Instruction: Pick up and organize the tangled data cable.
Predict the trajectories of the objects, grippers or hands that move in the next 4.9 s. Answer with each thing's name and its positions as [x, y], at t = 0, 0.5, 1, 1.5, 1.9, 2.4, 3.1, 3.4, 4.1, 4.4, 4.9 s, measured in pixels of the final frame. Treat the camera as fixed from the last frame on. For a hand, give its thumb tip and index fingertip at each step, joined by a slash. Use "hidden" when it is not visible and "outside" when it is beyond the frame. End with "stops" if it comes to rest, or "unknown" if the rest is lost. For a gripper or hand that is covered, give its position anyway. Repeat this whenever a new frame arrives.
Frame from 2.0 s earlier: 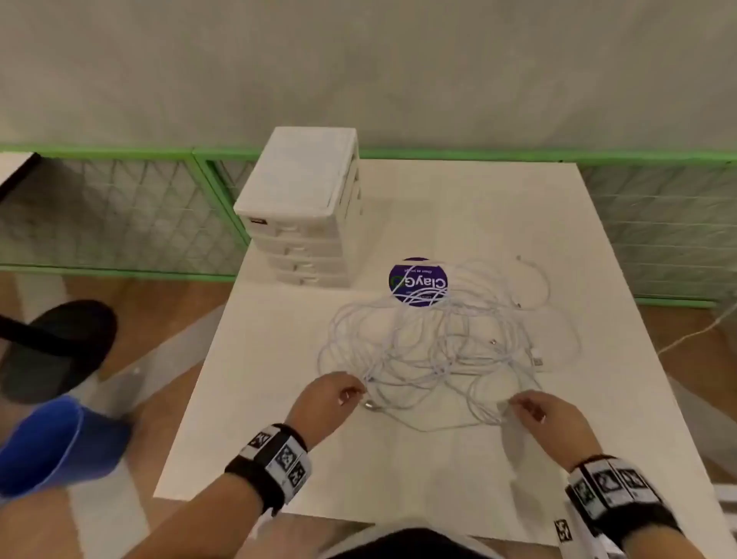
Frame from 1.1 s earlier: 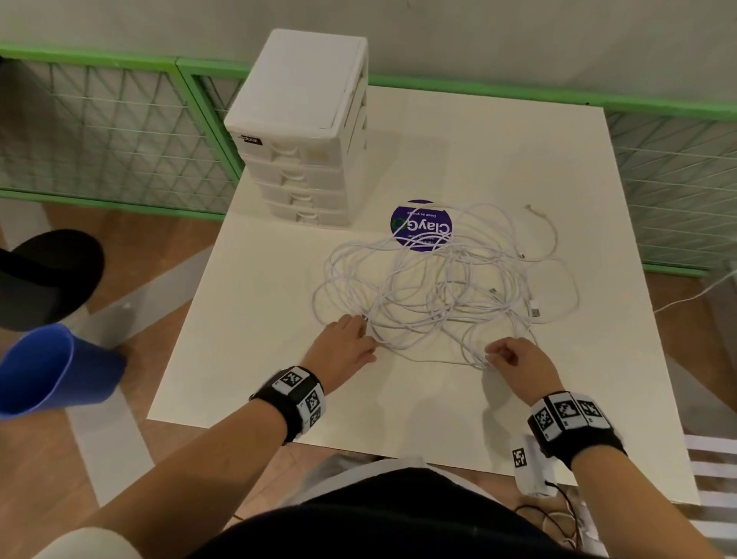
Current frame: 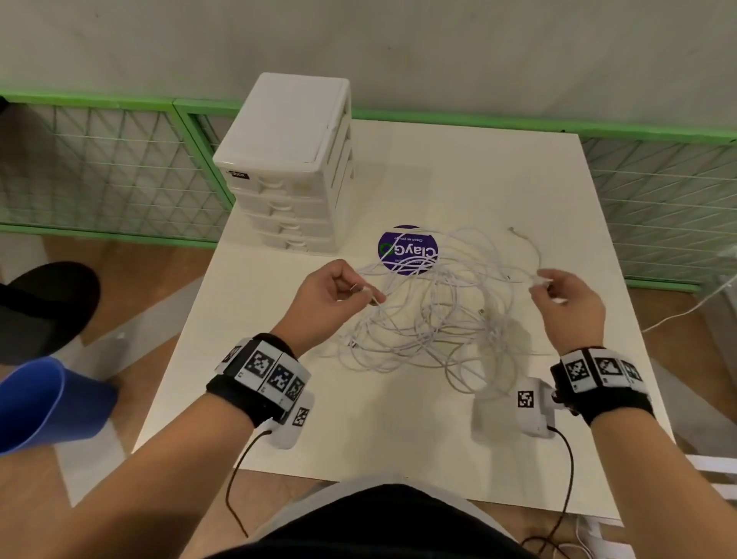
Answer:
tangled white data cables: [435, 311] [414, 318] [406, 320] [401, 315] [401, 317] [435, 306] [447, 305] [451, 309] [456, 309] [453, 311] [431, 318]
left hand: [367, 294]/[358, 291] [418, 255]/[409, 248] [347, 296]/[350, 292] [343, 350]/[337, 333] [311, 276]/[314, 276] [368, 253]/[370, 255] [352, 269]/[366, 270] [367, 253]/[372, 255] [385, 262]/[397, 279] [397, 282]/[387, 283] [376, 264]/[391, 283]
right hand: [537, 286]/[537, 274] [418, 244]/[407, 237] [410, 271]/[400, 280] [414, 280]/[402, 284] [430, 262]/[425, 269] [371, 270]/[364, 273] [379, 289]/[368, 297] [376, 274]/[369, 289] [388, 271]/[386, 294] [383, 295]/[375, 296] [476, 279]/[476, 277]

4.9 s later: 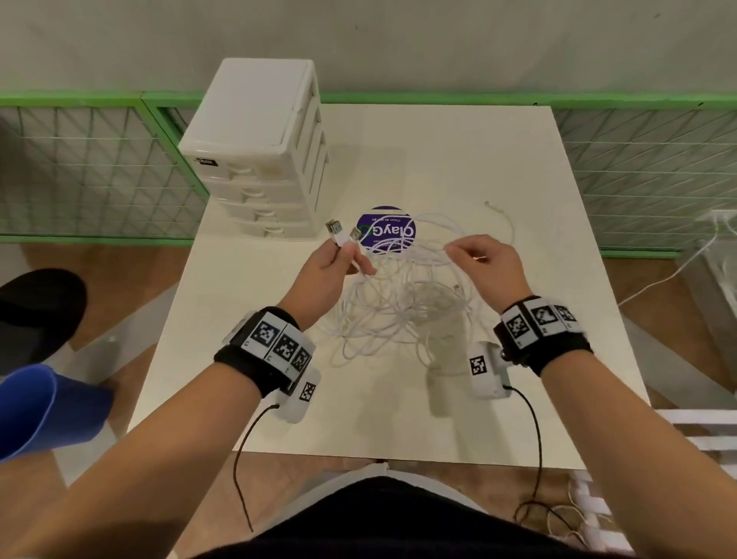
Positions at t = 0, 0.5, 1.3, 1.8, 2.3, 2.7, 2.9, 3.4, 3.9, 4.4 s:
tangled white data cables: [409, 294] [402, 294] [382, 290] [375, 295] [382, 296] [391, 278] [389, 270] [374, 249] [378, 247] [369, 250]
left hand: [348, 242]/[363, 259] [356, 248]/[363, 270] [372, 303]/[364, 312] [390, 339]/[379, 323] [363, 333]/[360, 299] [336, 296]/[324, 282] [345, 276]/[322, 273] [387, 141]/[381, 144] [377, 137]/[383, 155] [310, 100]/[326, 117]
right hand: [447, 251]/[447, 249] [425, 314]/[413, 310] [422, 308]/[408, 307] [396, 326]/[404, 337] [403, 319]/[414, 314] [487, 216]/[478, 205] [500, 192]/[491, 170] [394, 159]/[380, 133] [380, 153]/[386, 151] [397, 258]/[395, 254]

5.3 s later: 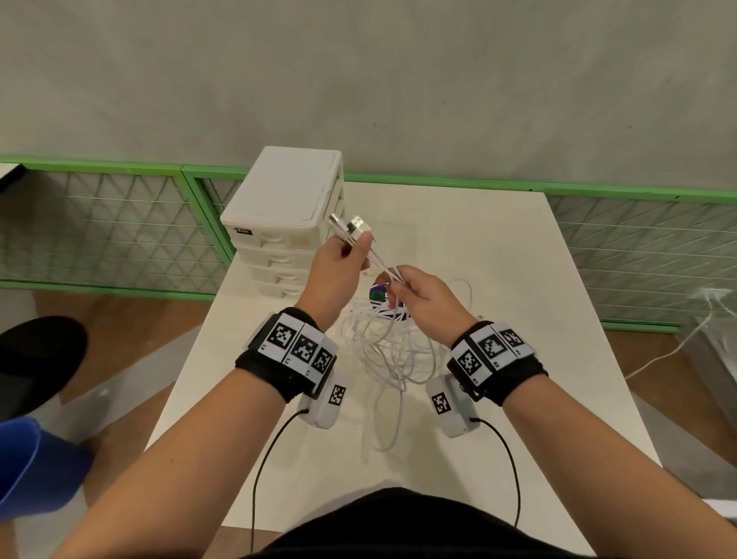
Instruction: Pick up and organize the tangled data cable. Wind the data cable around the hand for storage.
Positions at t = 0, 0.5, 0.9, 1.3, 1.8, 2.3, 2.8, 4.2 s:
tangled white data cables: [394, 343] [394, 346] [396, 350] [397, 349] [399, 356] [389, 323] [412, 302] [411, 304]
left hand: [367, 229]/[370, 252] [351, 235]/[344, 217] [369, 245]/[373, 229] [367, 261]/[372, 269] [408, 268]/[398, 308] [408, 237]/[393, 267] [362, 226]/[358, 258] [353, 265]/[347, 289]
right hand: [393, 281]/[379, 284] [395, 281]/[384, 293] [398, 284]/[389, 300] [402, 282]/[390, 298] [387, 299]/[402, 301] [386, 337]/[377, 331] [409, 327]/[404, 295] [472, 204]/[473, 185]

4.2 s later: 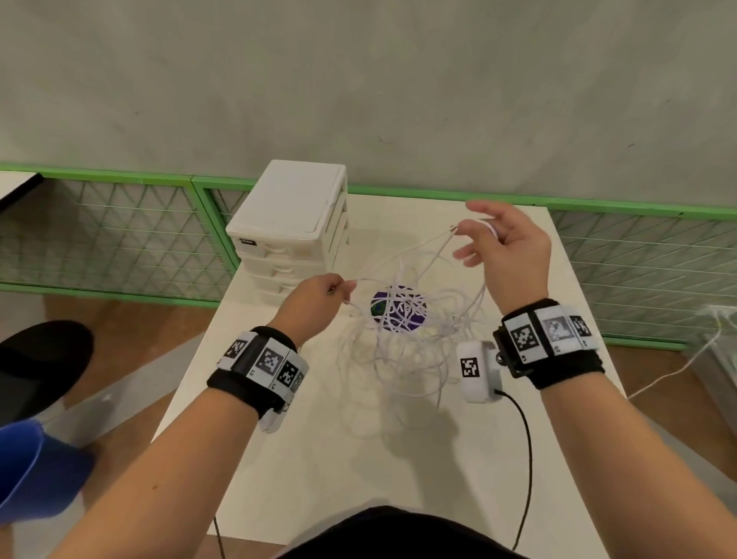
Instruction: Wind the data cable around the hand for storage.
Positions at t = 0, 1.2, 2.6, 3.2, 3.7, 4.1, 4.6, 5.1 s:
tangled white data cables: [409, 317] [406, 307] [401, 320] [388, 335] [406, 325] [405, 343] [473, 292] [461, 323]
left hand: [353, 277]/[346, 300] [323, 260]/[325, 284] [338, 231]/[349, 252] [370, 273]/[371, 295] [297, 242]/[307, 260] [377, 243]/[385, 267] [357, 283]/[358, 304] [388, 317]/[388, 336]
right hand: [469, 220]/[470, 202] [432, 317]/[422, 319] [406, 356]/[405, 352] [391, 317]/[372, 309] [485, 328]/[464, 324] [371, 327]/[364, 305] [428, 324]/[436, 301] [423, 308]/[407, 304]

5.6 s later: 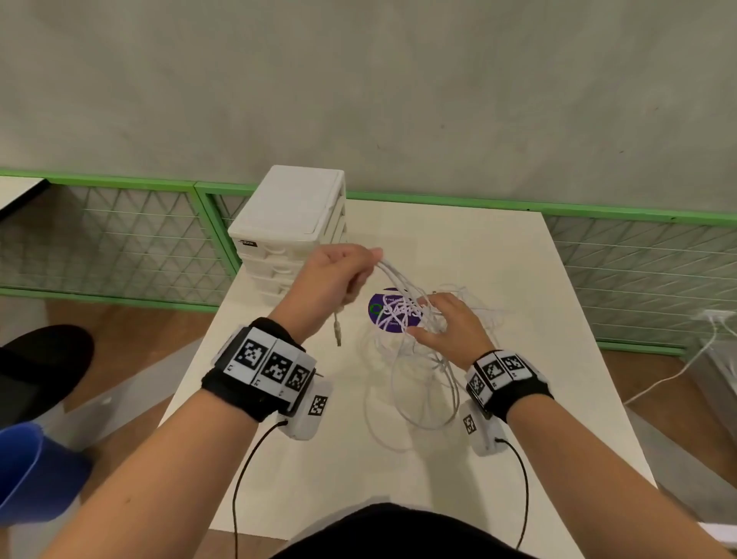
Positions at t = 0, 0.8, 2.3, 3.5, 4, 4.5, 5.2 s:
tangled white data cables: [424, 328] [399, 313] [404, 326] [398, 333] [405, 344] [390, 343] [399, 308]
left hand: [378, 251]/[354, 283] [392, 262]/[377, 277] [345, 269]/[339, 298] [355, 303]/[347, 327] [398, 323]/[387, 348] [359, 274]/[355, 305] [349, 261]/[341, 262]
right hand: [409, 328]/[417, 303] [415, 284]/[416, 298] [505, 185]/[484, 205] [463, 202]/[458, 203] [403, 166]/[407, 157] [428, 253]/[420, 214] [384, 373]/[384, 347]

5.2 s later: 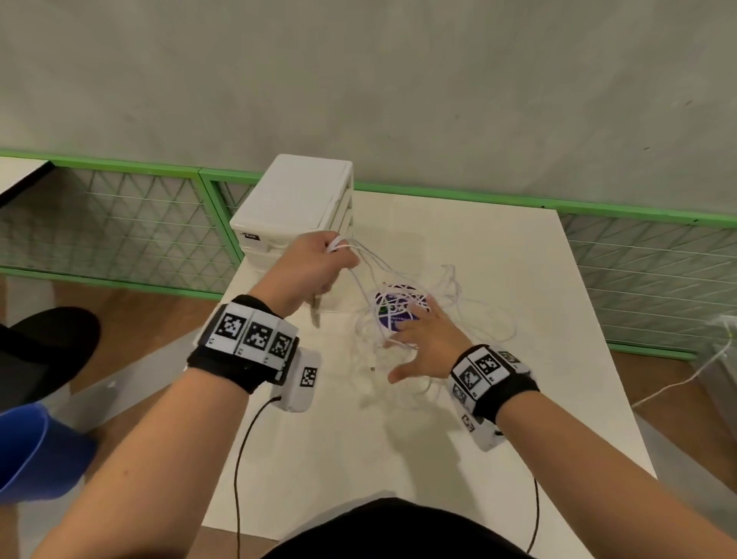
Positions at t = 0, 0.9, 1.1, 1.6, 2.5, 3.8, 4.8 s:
tangled white data cables: [405, 311] [405, 324] [404, 327] [400, 336] [399, 314] [387, 315] [390, 315]
left hand: [354, 261]/[346, 262] [393, 271]/[370, 276] [399, 257]/[374, 278] [361, 238]/[339, 265] [394, 304]/[381, 302] [375, 295]/[352, 309] [404, 262]/[390, 271]
right hand: [387, 377]/[388, 349] [426, 281]/[430, 271] [423, 277]/[394, 257] [406, 289]/[403, 294] [417, 208]/[410, 209] [395, 240]/[384, 220] [380, 235]/[370, 210]

